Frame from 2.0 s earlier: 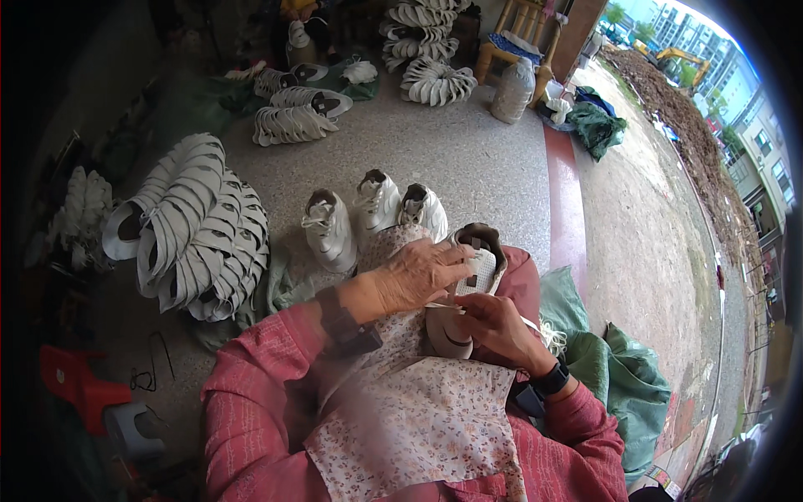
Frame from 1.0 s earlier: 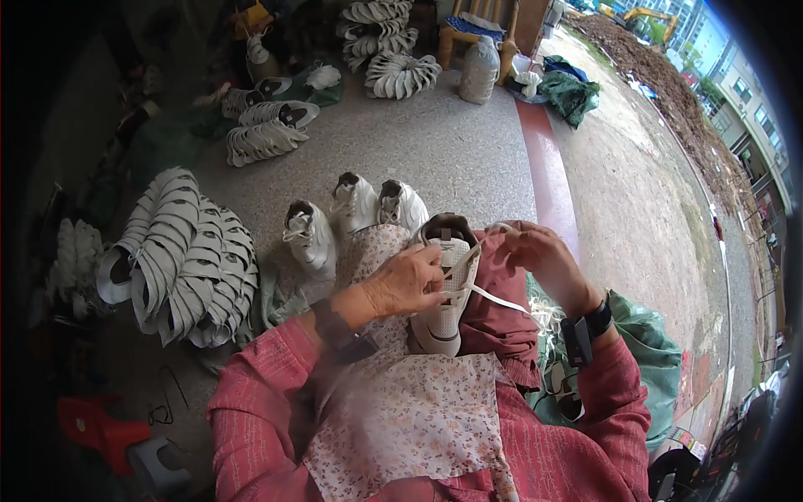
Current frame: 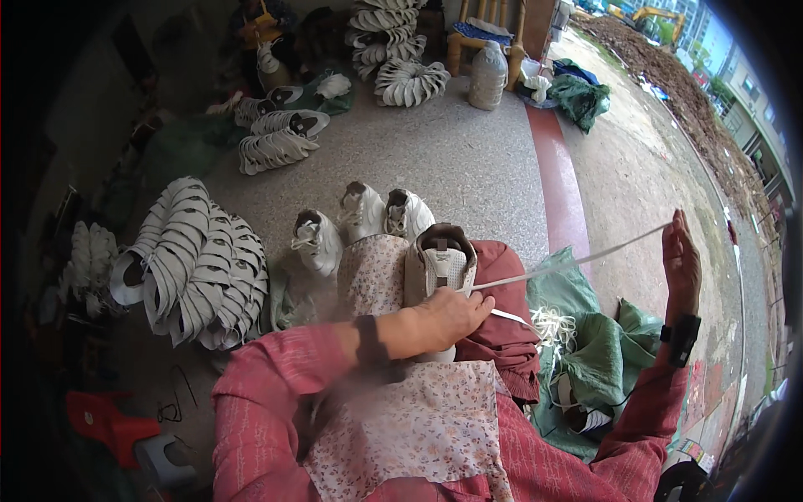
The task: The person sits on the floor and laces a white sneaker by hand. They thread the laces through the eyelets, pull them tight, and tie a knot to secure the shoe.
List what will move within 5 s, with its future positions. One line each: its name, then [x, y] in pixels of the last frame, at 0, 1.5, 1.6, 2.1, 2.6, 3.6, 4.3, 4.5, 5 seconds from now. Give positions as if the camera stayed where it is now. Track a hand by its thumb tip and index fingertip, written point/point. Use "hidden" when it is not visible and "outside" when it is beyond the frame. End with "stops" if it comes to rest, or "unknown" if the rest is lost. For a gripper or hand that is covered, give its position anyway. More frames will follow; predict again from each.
white flat shoelace: [483, 287] [466, 325] [467, 319] [454, 297] [439, 298] [459, 305] [461, 302] [462, 302] [423, 290]
left hand: [470, 321]/[489, 304] [459, 306]/[438, 294] [464, 300]/[446, 295] [283, 244]/[281, 278] [366, 273]/[367, 265] [457, 297]/[457, 289] [458, 299]/[461, 292] [460, 297]/[460, 291] [258, 189]/[255, 187]

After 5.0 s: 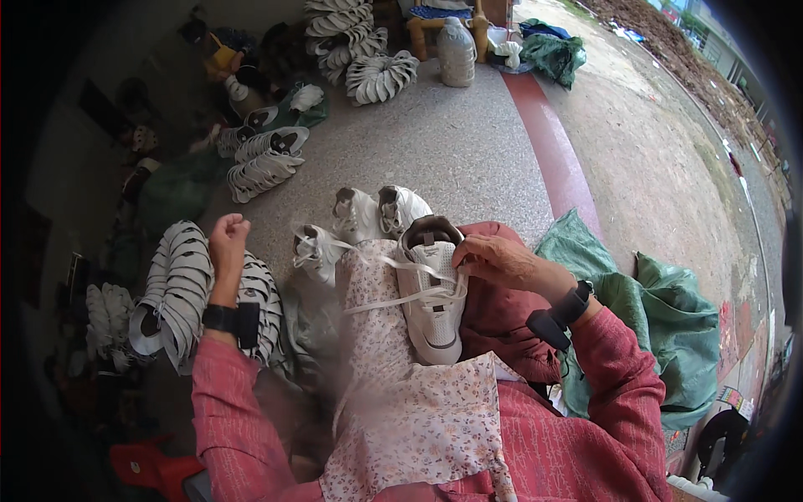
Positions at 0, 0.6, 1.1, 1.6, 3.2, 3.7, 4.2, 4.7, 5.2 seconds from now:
white flat shoelace: [427, 284] [430, 296] [437, 284] [451, 279] [442, 296] [444, 296] [468, 281] [454, 281] [456, 282]
left hand: [245, 220]/[241, 218] [395, 316]/[383, 323] [227, 282]/[236, 267] [223, 304]/[232, 294] [415, 291]/[411, 279] [413, 292]/[410, 279] [433, 303]/[422, 294] [407, 316]/[409, 311] [421, 286]/[428, 267]
right hand: [466, 276]/[459, 264] [448, 275]/[447, 270] [509, 202]/[503, 222] [587, 276]/[590, 275] [427, 301]/[429, 300] [432, 288]/[427, 282] [509, 218]/[507, 222] [620, 172]/[618, 176] [709, 217]/[707, 228]

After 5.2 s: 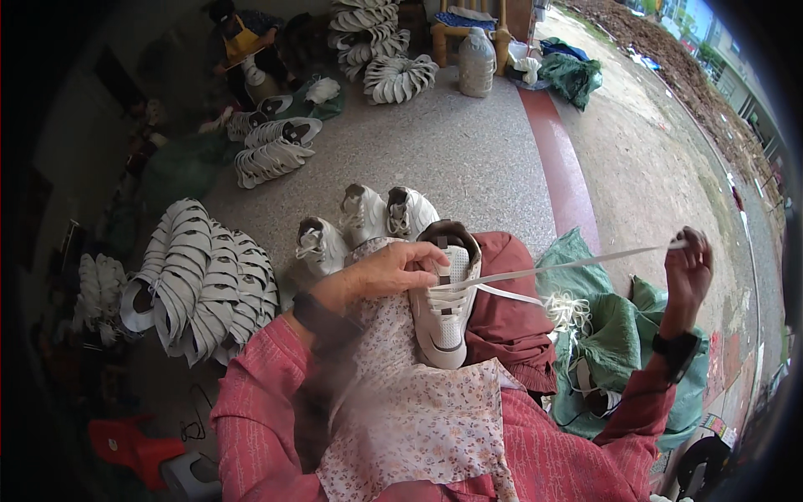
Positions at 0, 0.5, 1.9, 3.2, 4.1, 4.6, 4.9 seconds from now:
white flat shoelace: [463, 286] [457, 297] [478, 283] [447, 292] [450, 302] [450, 299] [443, 280]
left hand: [434, 286]/[442, 268] [453, 270]/[430, 251] [451, 269]/[472, 246] [440, 284]/[461, 256] [456, 252]/[471, 242] [436, 286]/[445, 274] [291, 218]/[315, 230]
right hand: [710, 245]/[708, 256] [575, 279]/[565, 269] [685, 292]/[682, 277] [462, 285]/[458, 285] [451, 280]/[438, 268] [411, 168]/[407, 179] [376, 102]/[358, 109]

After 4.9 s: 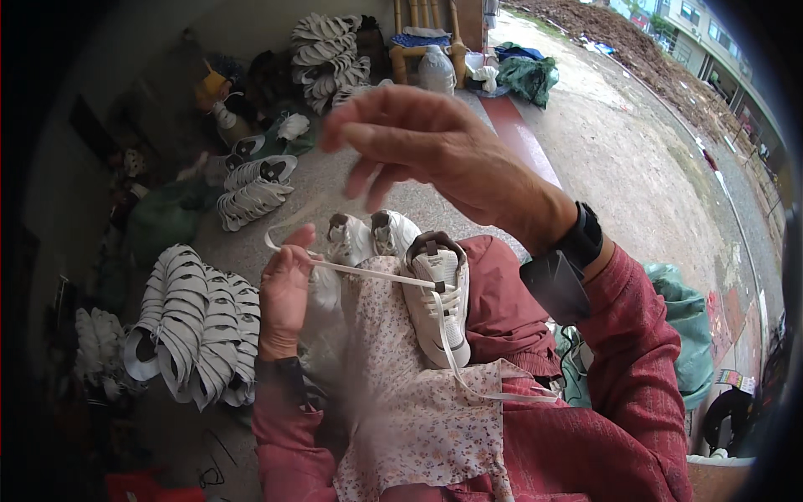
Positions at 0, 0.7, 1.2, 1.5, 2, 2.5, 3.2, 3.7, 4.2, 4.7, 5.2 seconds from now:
white flat shoelace: [433, 289] [432, 306] [421, 297] [418, 298] [422, 296] [429, 296] [432, 295] [431, 293] [435, 293] [438, 293] [441, 299]
left hand: [286, 251]/[309, 260] [432, 301]/[439, 288] [245, 320]/[260, 320] [148, 371]/[156, 364] [367, 298]/[373, 291] [426, 291]/[423, 289] [423, 286]/[421, 282] [425, 286]/[426, 286] [430, 284]/[427, 282] [429, 281]/[425, 269] [432, 291]/[438, 266]
right hand: [358, 137]/[341, 144] [431, 272]/[439, 262] [431, 287]/[423, 272] [430, 283]/[417, 272] [431, 278]/[418, 269] [433, 272]/[422, 269] [434, 272]/[419, 265] [431, 271]/[418, 265] [430, 272]/[415, 263] [431, 263]/[420, 263] [463, 293]/[461, 286]

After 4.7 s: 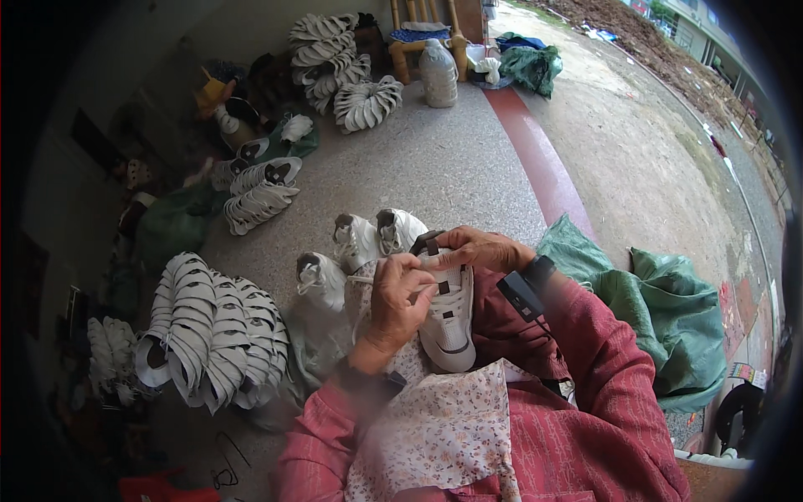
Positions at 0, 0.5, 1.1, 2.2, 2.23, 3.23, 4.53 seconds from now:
left hand: [430, 284]/[425, 272] [434, 294]/[440, 268] [428, 267]/[432, 261] [434, 299]/[429, 291] [435, 298]/[428, 291] [402, 292]/[387, 295] [451, 280]/[454, 274]
right hand: [431, 266]/[421, 266] [467, 295]/[465, 288] [604, 203]/[596, 203] [495, 278]/[483, 280] [491, 275]/[478, 275] [590, 253]/[582, 246] [477, 287]/[476, 288]

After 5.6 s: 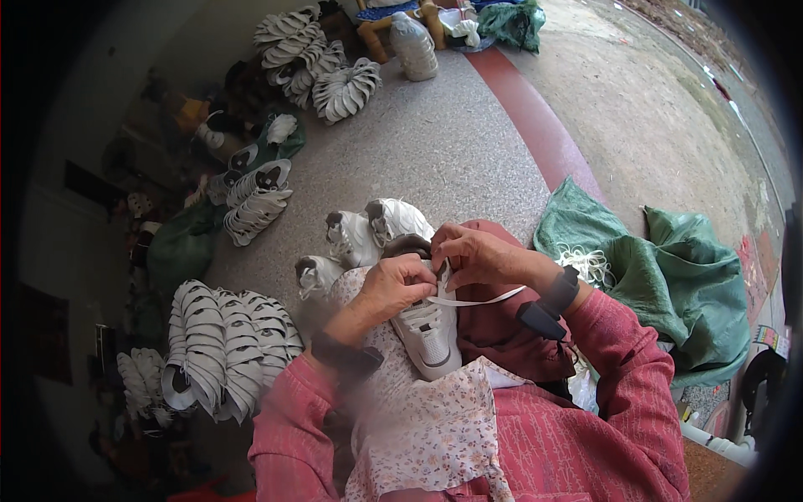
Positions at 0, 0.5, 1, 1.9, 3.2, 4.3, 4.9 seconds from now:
white flat shoelace: [438, 299] [416, 293] [420, 296] [410, 297] [398, 307] [411, 309] [403, 312]
left hand: [434, 289]/[434, 285] [239, 210]/[235, 214] [411, 282]/[415, 268] [385, 238]/[370, 229] [239, 342]/[249, 342] [394, 302]/[389, 305] [390, 310]/[390, 289]
right hand: [452, 289]/[436, 271] [453, 281]/[433, 273] [455, 275]/[448, 269] [427, 274]/[431, 271] [453, 285]/[448, 277] [411, 286]/[408, 282] [414, 293]/[407, 294]

